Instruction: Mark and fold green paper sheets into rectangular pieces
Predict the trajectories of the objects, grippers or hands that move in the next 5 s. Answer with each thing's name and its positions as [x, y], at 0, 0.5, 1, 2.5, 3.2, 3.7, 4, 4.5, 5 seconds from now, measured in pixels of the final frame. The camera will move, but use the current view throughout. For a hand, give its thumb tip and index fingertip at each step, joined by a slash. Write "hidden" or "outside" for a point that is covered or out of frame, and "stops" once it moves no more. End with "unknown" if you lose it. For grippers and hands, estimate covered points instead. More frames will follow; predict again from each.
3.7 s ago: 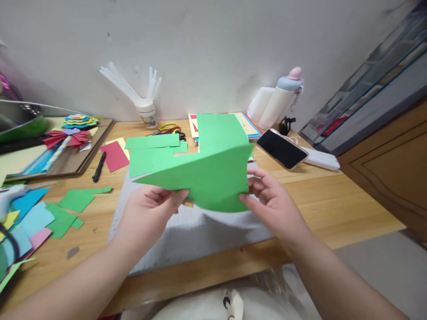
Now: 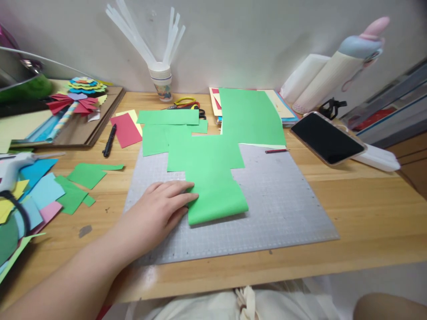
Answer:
left hand: [185, 207]/[198, 199] [185, 207]/[198, 200] [185, 208]/[198, 200] [179, 201]/[185, 179] [180, 201]/[186, 179] [183, 201]/[194, 198] [184, 201]/[194, 198] [181, 195]/[190, 188] [174, 190]/[183, 185]

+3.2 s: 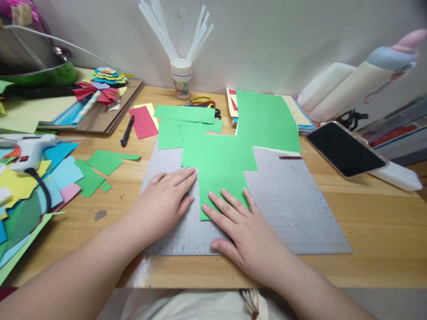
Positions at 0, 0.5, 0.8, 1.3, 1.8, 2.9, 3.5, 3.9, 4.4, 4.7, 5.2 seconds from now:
left hand: [192, 195]/[198, 175] [196, 196]/[206, 194] [197, 195]/[206, 194] [194, 190]/[203, 184] [188, 184]/[195, 180] [188, 185]/[195, 181] [188, 186]/[194, 182] [188, 185]/[195, 182] [188, 186]/[195, 182] [189, 186]/[196, 182] [191, 190]/[201, 188]

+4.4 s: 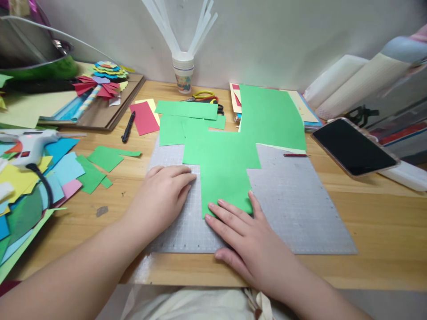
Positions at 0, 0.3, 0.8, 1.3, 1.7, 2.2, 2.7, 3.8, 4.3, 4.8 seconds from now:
left hand: [190, 183]/[196, 179] [191, 183]/[197, 179] [192, 188]/[203, 186] [190, 187]/[203, 185] [191, 188]/[202, 186] [209, 204]/[222, 202] [236, 231]/[243, 219] [224, 227]/[231, 221] [177, 228]/[196, 222] [216, 209]/[225, 200]
right hand: [216, 247]/[204, 221] [217, 246]/[205, 220] [217, 246]/[206, 220] [216, 243]/[208, 222] [262, 236]/[245, 218] [277, 225]/[264, 217] [268, 226]/[250, 215] [271, 217]/[251, 206] [272, 219]/[251, 207] [268, 212]/[255, 193]

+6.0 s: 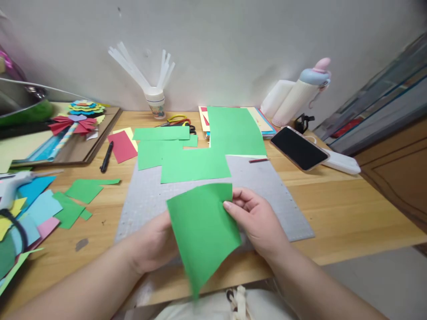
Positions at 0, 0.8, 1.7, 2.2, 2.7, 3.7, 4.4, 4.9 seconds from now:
green paper sheet: [204, 229] [211, 200] [217, 219] [218, 201] [217, 195] stops
left hand: [194, 202]/[219, 210] [201, 212]/[190, 221] [185, 226]/[207, 226] [200, 215]/[187, 223] [208, 225]/[219, 215] [206, 226]/[213, 205] [210, 236]/[210, 202] [215, 235]/[224, 223]
right hand: [222, 204]/[222, 201] [234, 178]/[235, 153] [251, 239]/[225, 226] [238, 216]/[244, 223] [238, 212]/[244, 215] [215, 245]/[210, 226] [223, 237]/[213, 225] [254, 235]/[241, 226]

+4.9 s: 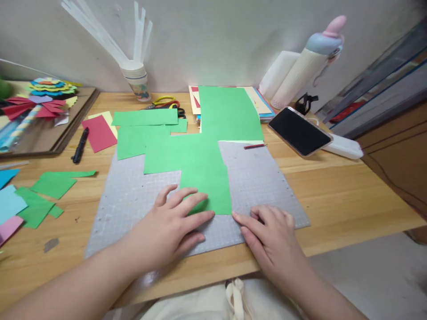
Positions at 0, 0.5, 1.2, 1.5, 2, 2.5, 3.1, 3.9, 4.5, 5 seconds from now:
green paper sheet: [206, 185] [207, 179] [205, 184] [205, 184] [206, 185] [207, 185] [209, 197] [212, 214] [216, 215] [213, 206]
left hand: [202, 230]/[213, 216] [220, 235]/[231, 218] [163, 228]/[176, 219] [161, 229]/[168, 225] [187, 225]/[202, 217] [197, 196]/[194, 182] unknown
right hand: [245, 228]/[233, 219] [243, 225]/[232, 216] [244, 224]/[233, 218] [243, 225]/[233, 219] [221, 227]/[214, 220] [253, 225]/[247, 224] [256, 207]/[253, 191] [234, 186]/[230, 173] [241, 187]/[235, 179] [241, 189]/[240, 176]

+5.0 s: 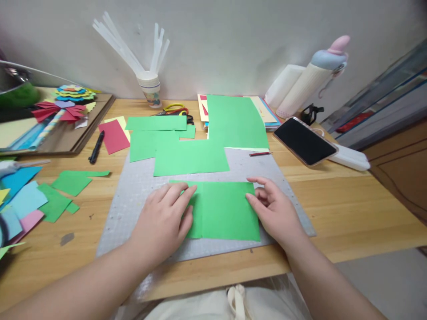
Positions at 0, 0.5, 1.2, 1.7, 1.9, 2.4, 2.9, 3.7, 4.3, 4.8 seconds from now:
green paper sheet: [219, 210] [220, 205] [239, 180] [165, 145] [159, 148] stops
small green paper rectangle: hidden hidden [192, 202] [203, 219] [203, 218] [196, 220] [196, 220] [195, 221] [185, 247] [181, 246]
short dark red pencil: [260, 154] [260, 154] [260, 154] [260, 154] [260, 154] [260, 154] [257, 149] [250, 141] [236, 159] [221, 178]
left hand: [189, 206]/[196, 189] [194, 208]/[198, 185] [192, 207]/[194, 184] [202, 228]/[210, 201] [202, 229]/[210, 201] [191, 209]/[182, 191] [194, 209]/[193, 185] [197, 211]/[200, 192] [173, 235]/[173, 224] [166, 235]/[169, 217]
right hand: [247, 194]/[246, 181] [251, 203]/[248, 187] [258, 184]/[260, 173] [183, 151]/[176, 141] [180, 150]/[175, 138] [206, 189]/[202, 183] [234, 162]/[228, 157] [249, 145]/[242, 139] [228, 150]/[233, 158] [210, 179]/[215, 189]

